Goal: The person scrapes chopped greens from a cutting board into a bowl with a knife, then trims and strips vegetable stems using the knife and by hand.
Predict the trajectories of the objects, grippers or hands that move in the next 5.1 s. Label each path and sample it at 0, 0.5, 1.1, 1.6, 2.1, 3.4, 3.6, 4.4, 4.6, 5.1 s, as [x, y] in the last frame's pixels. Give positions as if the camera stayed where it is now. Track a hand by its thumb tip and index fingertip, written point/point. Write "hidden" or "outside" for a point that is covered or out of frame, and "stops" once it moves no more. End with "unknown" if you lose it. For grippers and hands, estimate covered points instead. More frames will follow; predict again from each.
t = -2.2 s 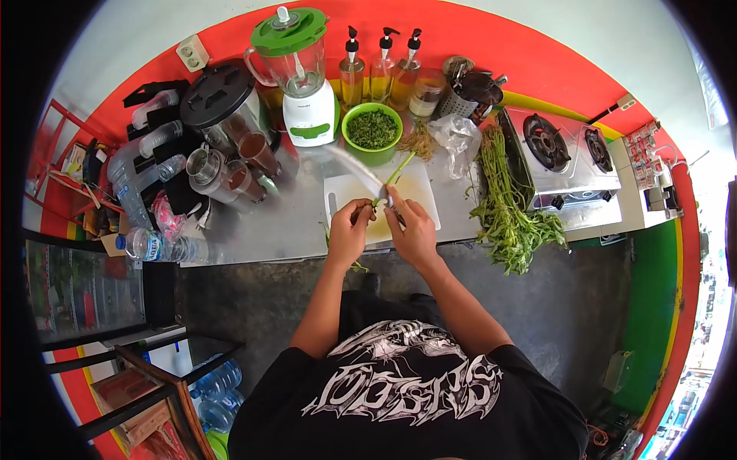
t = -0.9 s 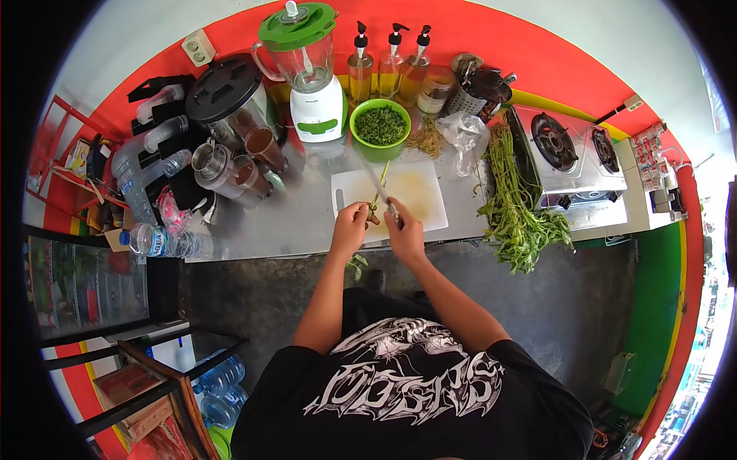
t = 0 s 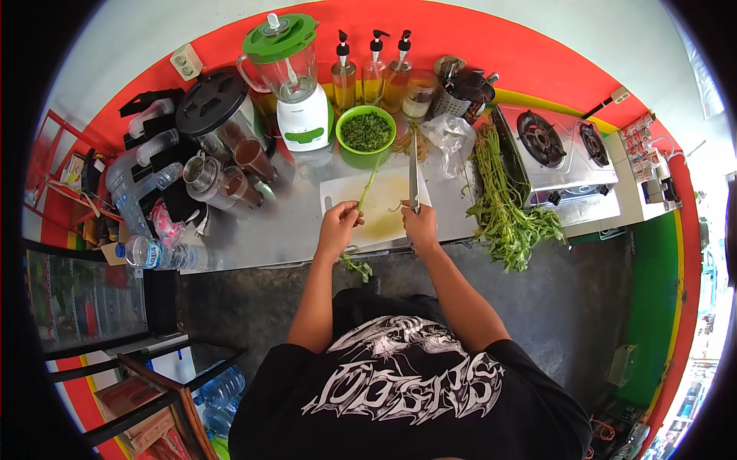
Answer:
kitchen knife: [413, 182] [428, 173] [424, 186] [405, 196] [368, 190] [371, 195] [373, 190] [386, 186] [383, 193] [388, 179]
single green vegetable stem: [358, 209] [397, 207] [378, 202] [367, 198] [364, 199] [356, 200] [353, 201] [358, 201] [369, 207] [373, 206]
left hand: [357, 209]/[360, 203] [395, 212]/[392, 205] [368, 194]/[378, 198] [366, 197]/[367, 194] [373, 204]/[375, 201] [372, 204]/[369, 198] [369, 206]/[369, 200] [367, 205]/[365, 198] [371, 210]/[374, 203] [379, 224]/[379, 214]
right hand: [402, 208]/[401, 207] [409, 190]/[409, 199] [403, 214]/[393, 208] [412, 209]/[406, 199] [381, 220]/[389, 196] [380, 219]/[387, 204] [382, 218]/[390, 203] [391, 209]/[393, 201] [389, 211]/[387, 205] [373, 212]/[378, 210]

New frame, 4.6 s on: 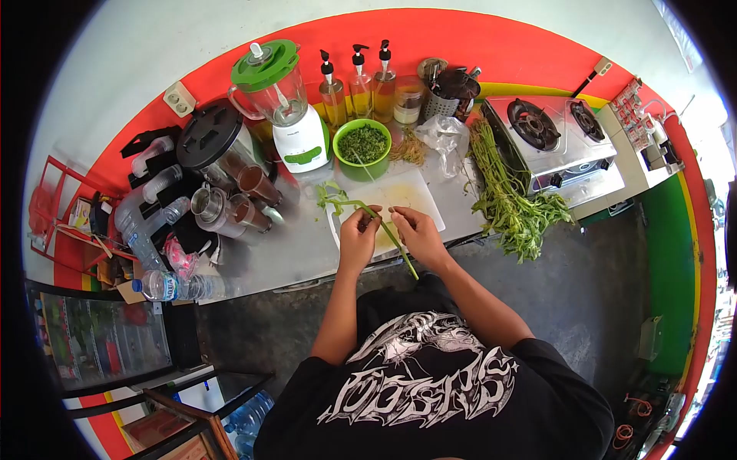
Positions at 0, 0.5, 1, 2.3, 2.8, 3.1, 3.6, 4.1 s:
kitchen knife: [386, 200] [388, 185] [384, 198] [357, 204] [380, 198] [360, 200] stops
single green vegetable stem: [374, 215] [377, 214] [370, 216] [342, 213] [343, 214] [345, 216] [347, 218] [352, 217]
left hand: [377, 218]/[379, 211] [386, 231]/[385, 221] [379, 222]/[381, 212] [347, 209]/[351, 210] [347, 210]/[352, 209] [349, 212]/[352, 210] [352, 215]/[356, 212] [353, 214]/[357, 213]
right hand: [394, 217]/[392, 211] [378, 219]/[383, 217] [389, 228]/[391, 230] [365, 232]/[371, 202] [383, 227]/[389, 207] [372, 230]/[376, 203] [377, 229]/[378, 207] [378, 234]/[377, 206]

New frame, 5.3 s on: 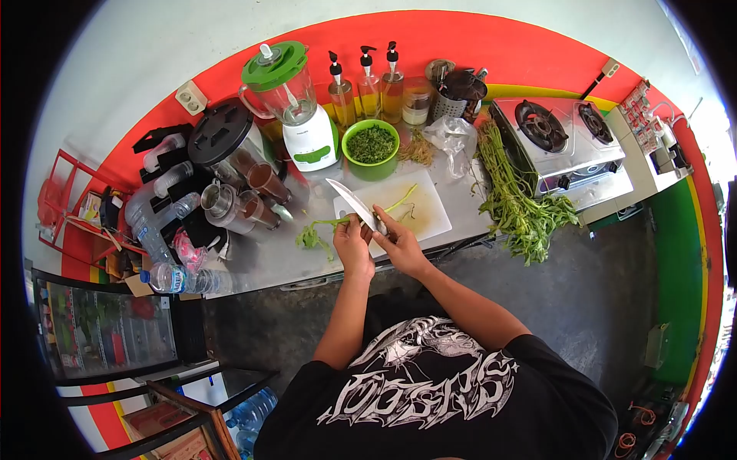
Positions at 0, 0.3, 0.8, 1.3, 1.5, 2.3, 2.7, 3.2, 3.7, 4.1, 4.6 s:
kitchen knife: [359, 208] [361, 209] [364, 205] [375, 199] [392, 193] [374, 189] [348, 204] [354, 200] [357, 205] [359, 207] [382, 181]
single green vegetable stem: [350, 220] [352, 220] [358, 217] [360, 215] [343, 215] [352, 188] [341, 191] [349, 197] [343, 203] [357, 195] [356, 197]
left hand: [351, 215]/[356, 213] [350, 215]/[354, 213] [357, 213]/[362, 211] [355, 213]/[357, 213] [350, 212]/[350, 210] [360, 187]/[367, 182] [355, 205]/[356, 196] [363, 208]/[364, 198] [358, 213]/[357, 205] [365, 212]/[365, 201] [363, 206]/[360, 196]
right hand: [375, 237]/[376, 208] [377, 238]/[378, 206] [380, 233]/[380, 205] [388, 226]/[391, 201] [400, 218]/[405, 196] [395, 219]/[395, 188] [373, 234]/[372, 195] [373, 232]/[370, 200] [374, 239]/[373, 208] [376, 240]/[375, 206] [392, 217]/[395, 194]

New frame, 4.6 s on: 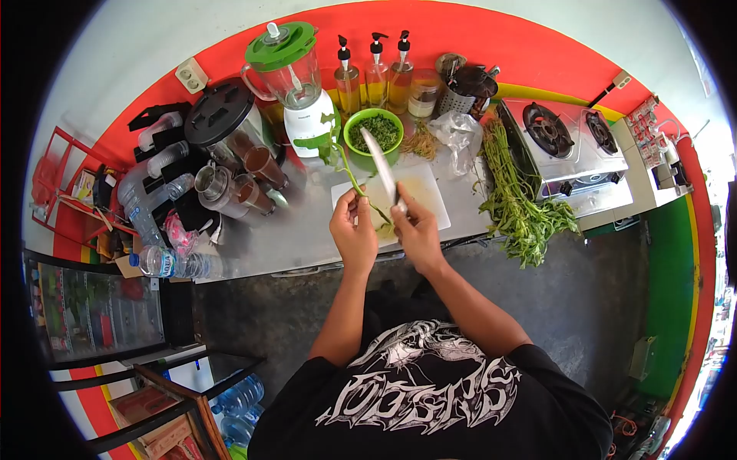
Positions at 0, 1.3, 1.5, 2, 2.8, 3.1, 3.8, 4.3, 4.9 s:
kitchen knife: [385, 174] [408, 192] [397, 183] [387, 172] [401, 159] [397, 157] [390, 161] [361, 176] [353, 179]
single green vegetable stem: [357, 189] [364, 189] [364, 189] [385, 195] [401, 184] [402, 182] [398, 184] [379, 196] [377, 206]
left hand: [364, 198]/[361, 188] [362, 193]/[359, 191] [361, 195]/[361, 193] [392, 202]/[391, 197] [406, 185]/[400, 175] [404, 187]/[404, 177] [398, 182]/[404, 186] [376, 194]/[380, 196] [372, 194]/[378, 199]
right hand: [392, 212]/[398, 187] [403, 216]/[409, 196] [399, 223]/[403, 204] [401, 206]/[402, 180] [418, 183]/[419, 170] [416, 179]/[415, 167] [413, 180]/[418, 165] [390, 181]/[389, 179] [383, 183]/[385, 180]

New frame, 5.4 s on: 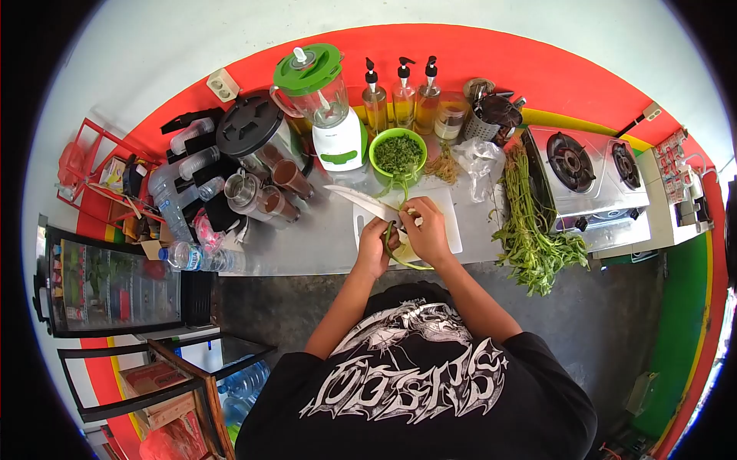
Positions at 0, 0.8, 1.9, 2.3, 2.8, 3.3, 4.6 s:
kitchen knife: [372, 206] [429, 222] [411, 186] [406, 186] [409, 179] [440, 189] [402, 200]
single green vegetable stem: [390, 228] [387, 226] [386, 211] [408, 205] [410, 206] [394, 208] [398, 213]
left hand: [387, 220]/[390, 222] [387, 218]/[394, 210] [390, 201]/[397, 200] [403, 203]/[410, 201] [404, 209]/[411, 206] [392, 204]/[400, 202] [406, 215]/[405, 211]
right hand: [404, 214]/[405, 211] [430, 213]/[426, 218] [433, 207]/[416, 212] [416, 215]/[416, 192] [420, 214]/[414, 197] [443, 198]/[442, 195] [421, 226]/[426, 190]

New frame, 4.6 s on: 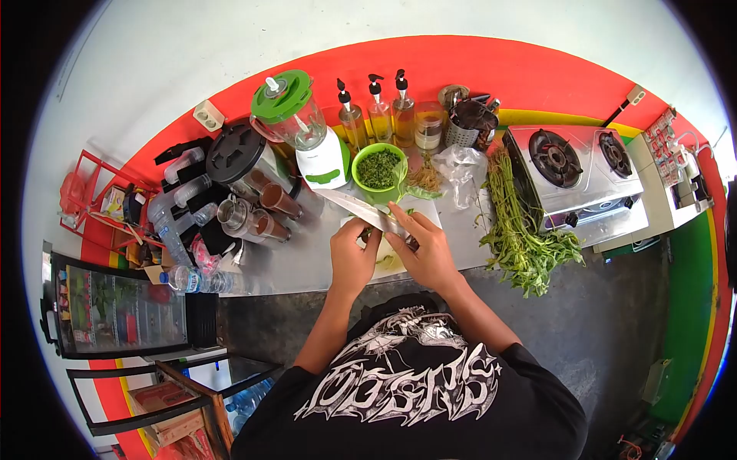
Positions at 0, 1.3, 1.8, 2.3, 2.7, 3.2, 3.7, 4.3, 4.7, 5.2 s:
kitchen knife: [371, 215] [447, 194] [402, 216] [402, 214] [403, 236] [438, 229] [400, 244] [366, 245] [433, 228] [447, 237]
single green vegetable stem: [371, 228] [367, 224] [382, 235] [368, 246] [317, 260] [316, 255] [297, 289] [289, 304] [366, 244] [394, 250]
small pile of trimmed leaves: [383, 254] [383, 254] [383, 254] [383, 254] [393, 235] [403, 234] [390, 235] [352, 239] [355, 234] [355, 234]
left hand: [378, 229]/[378, 225] [368, 228]/[366, 222] [383, 239]/[384, 233] [359, 253]/[359, 247] [316, 264]/[316, 257] [313, 260]/[315, 254] [298, 291]/[298, 286] [287, 308]/[287, 298] [381, 236]/[383, 225] [413, 240]/[410, 222]
right hand: [391, 238]/[393, 203] [451, 210]/[449, 194] [413, 226]/[398, 213] [403, 220]/[400, 233] [407, 236]/[407, 241] [439, 254]/[441, 238] [398, 264]/[404, 246] [368, 265]/[371, 248] [439, 251]/[441, 241] [454, 266]/[457, 250]

